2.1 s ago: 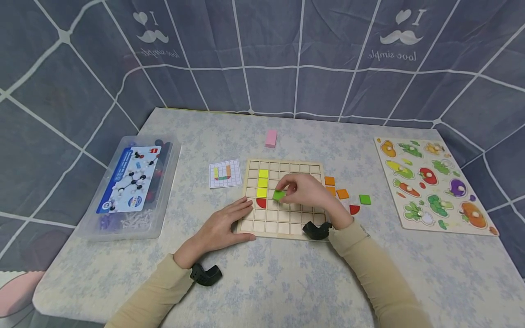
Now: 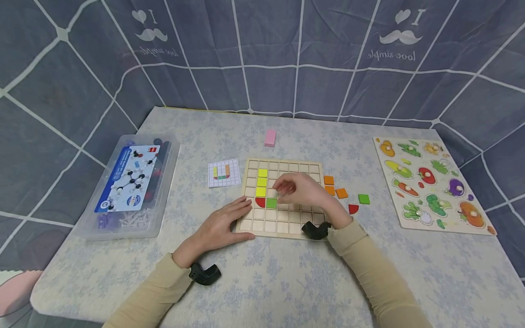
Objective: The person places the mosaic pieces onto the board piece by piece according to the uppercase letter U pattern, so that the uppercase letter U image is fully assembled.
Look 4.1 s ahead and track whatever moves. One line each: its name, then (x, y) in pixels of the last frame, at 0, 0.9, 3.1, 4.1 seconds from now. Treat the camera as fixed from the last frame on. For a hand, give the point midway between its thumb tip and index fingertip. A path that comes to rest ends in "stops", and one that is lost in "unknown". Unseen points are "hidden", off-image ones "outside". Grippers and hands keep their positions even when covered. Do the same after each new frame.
right hand: (273, 196) (347, 181) (357, 195) (357, 194)

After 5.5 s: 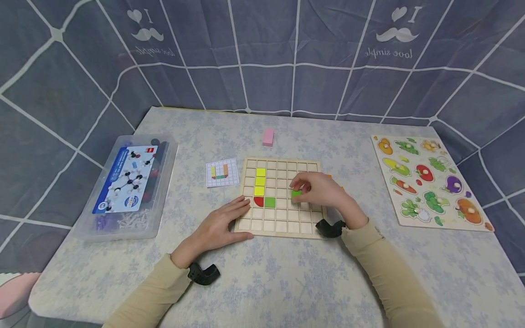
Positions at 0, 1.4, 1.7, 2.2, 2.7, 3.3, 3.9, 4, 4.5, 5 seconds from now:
green square tile: (296, 194) (281, 202) stops
right hand: (289, 195) (277, 202) (282, 198) (306, 182) (339, 186) (346, 201) (347, 208) (347, 208) (346, 209) (342, 210)

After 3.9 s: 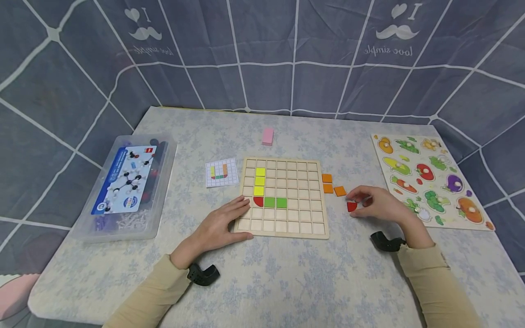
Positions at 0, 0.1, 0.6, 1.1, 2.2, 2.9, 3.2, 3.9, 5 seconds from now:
red quarter-circle tile: (351, 207) (351, 207) (350, 206) (346, 207) (300, 201) (292, 203) stops
right hand: (347, 208) (347, 208) (346, 208) (342, 209) (295, 204) (289, 204) (295, 201) (323, 188) (334, 189)

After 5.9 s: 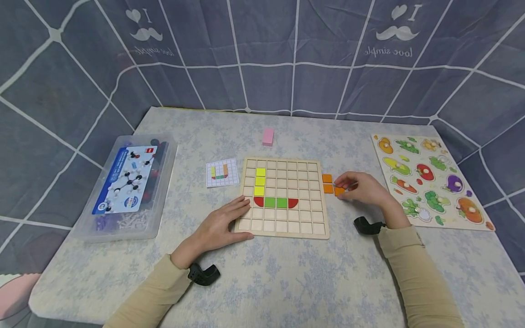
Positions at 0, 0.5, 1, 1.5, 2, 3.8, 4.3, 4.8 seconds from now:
orange square tile: (339, 191) (335, 188) (316, 188) (296, 189) (293, 192) stops
right hand: (334, 191) (330, 189) (310, 189) (290, 190) (287, 192) (326, 172) stops

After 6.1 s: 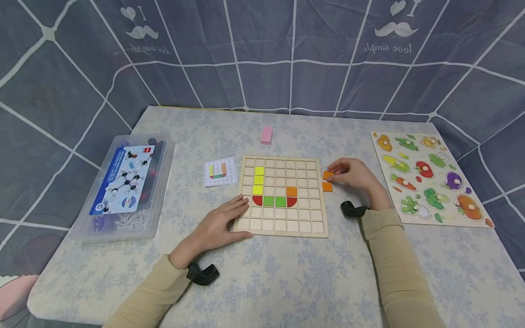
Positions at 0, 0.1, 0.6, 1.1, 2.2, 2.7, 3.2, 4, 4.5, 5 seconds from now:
orange square tile: (328, 176) (328, 176) (328, 173) (313, 174) (292, 180) stops
right hand: (326, 174) (326, 174) (326, 172) (311, 172) (289, 180) (289, 179) (304, 170) (321, 176) (323, 181) (323, 185)

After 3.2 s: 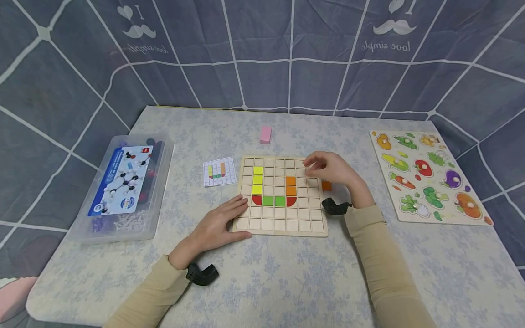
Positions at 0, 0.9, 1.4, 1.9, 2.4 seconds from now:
right hand: (303, 169) (321, 175) (322, 180) (322, 184) unknown

